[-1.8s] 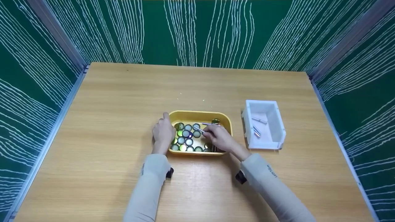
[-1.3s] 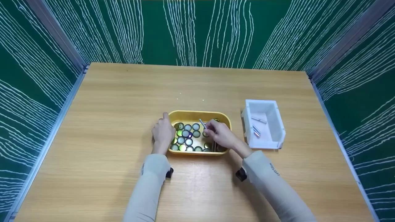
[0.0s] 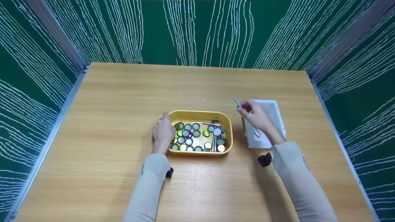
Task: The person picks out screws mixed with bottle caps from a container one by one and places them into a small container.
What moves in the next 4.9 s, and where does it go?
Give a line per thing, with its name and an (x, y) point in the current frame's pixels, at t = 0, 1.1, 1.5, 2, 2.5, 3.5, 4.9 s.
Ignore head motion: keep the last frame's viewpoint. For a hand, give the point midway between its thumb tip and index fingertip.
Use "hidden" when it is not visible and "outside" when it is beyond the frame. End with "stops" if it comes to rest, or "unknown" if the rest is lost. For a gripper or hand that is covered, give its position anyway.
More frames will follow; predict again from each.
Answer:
silver screw: (238, 104) (256, 116) (258, 120) (258, 119) (258, 118) stops
right hand: (246, 107) (267, 120) (266, 123) (268, 123) (259, 107) (223, 126) (215, 123)

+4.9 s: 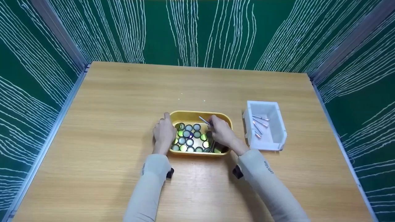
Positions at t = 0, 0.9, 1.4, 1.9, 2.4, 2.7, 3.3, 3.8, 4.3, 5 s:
silver screw: (206, 122) (229, 105) (242, 104) (261, 108) (259, 119) (259, 121) (259, 121) hidden hidden hidden
right hand: (216, 124) (238, 107) (251, 105) (270, 110) (268, 120) (267, 122) (269, 122) (258, 108) (224, 131) (222, 142)

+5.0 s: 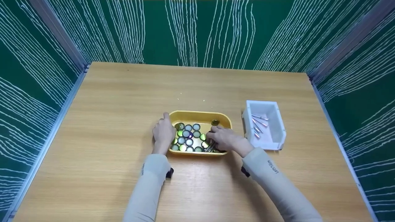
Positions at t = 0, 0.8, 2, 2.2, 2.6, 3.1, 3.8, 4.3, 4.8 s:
silver screw: (210, 146) (208, 142) (207, 127) (212, 122) (225, 113) (242, 107) (259, 114) (258, 121) (258, 121)
right hand: (221, 142) (218, 138) (216, 129) (221, 125) (234, 116) (251, 109) (269, 115) (266, 123) (269, 124)

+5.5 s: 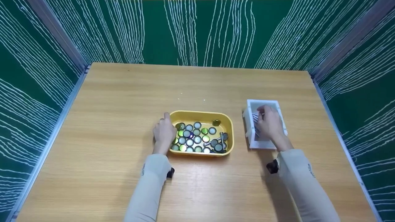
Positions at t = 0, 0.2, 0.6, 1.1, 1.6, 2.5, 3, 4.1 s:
silver screw: (222, 141) (222, 141) (222, 141) hidden hidden (205, 143) (206, 137) (209, 124)
right hand: (266, 111) (252, 110) (232, 126) (228, 137) (224, 138) (216, 138) (215, 138) (216, 125)

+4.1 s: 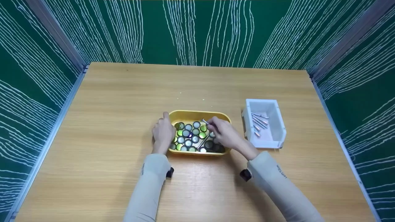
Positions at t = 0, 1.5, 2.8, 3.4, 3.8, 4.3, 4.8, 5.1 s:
silver screw: (208, 124) (251, 106) (257, 119) hidden hidden hidden hidden hidden
right hand: (215, 125) (259, 107) (264, 120) (265, 108) (240, 108) (214, 130) (211, 142) (214, 144)

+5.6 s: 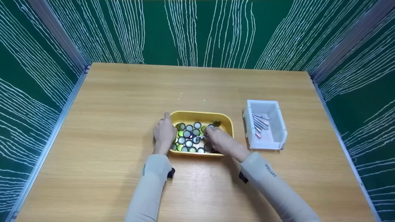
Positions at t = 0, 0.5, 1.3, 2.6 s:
silver screw: (201, 137) (206, 137) (203, 131) (254, 101)
right hand: (213, 135) (217, 137) (212, 131) (262, 103)

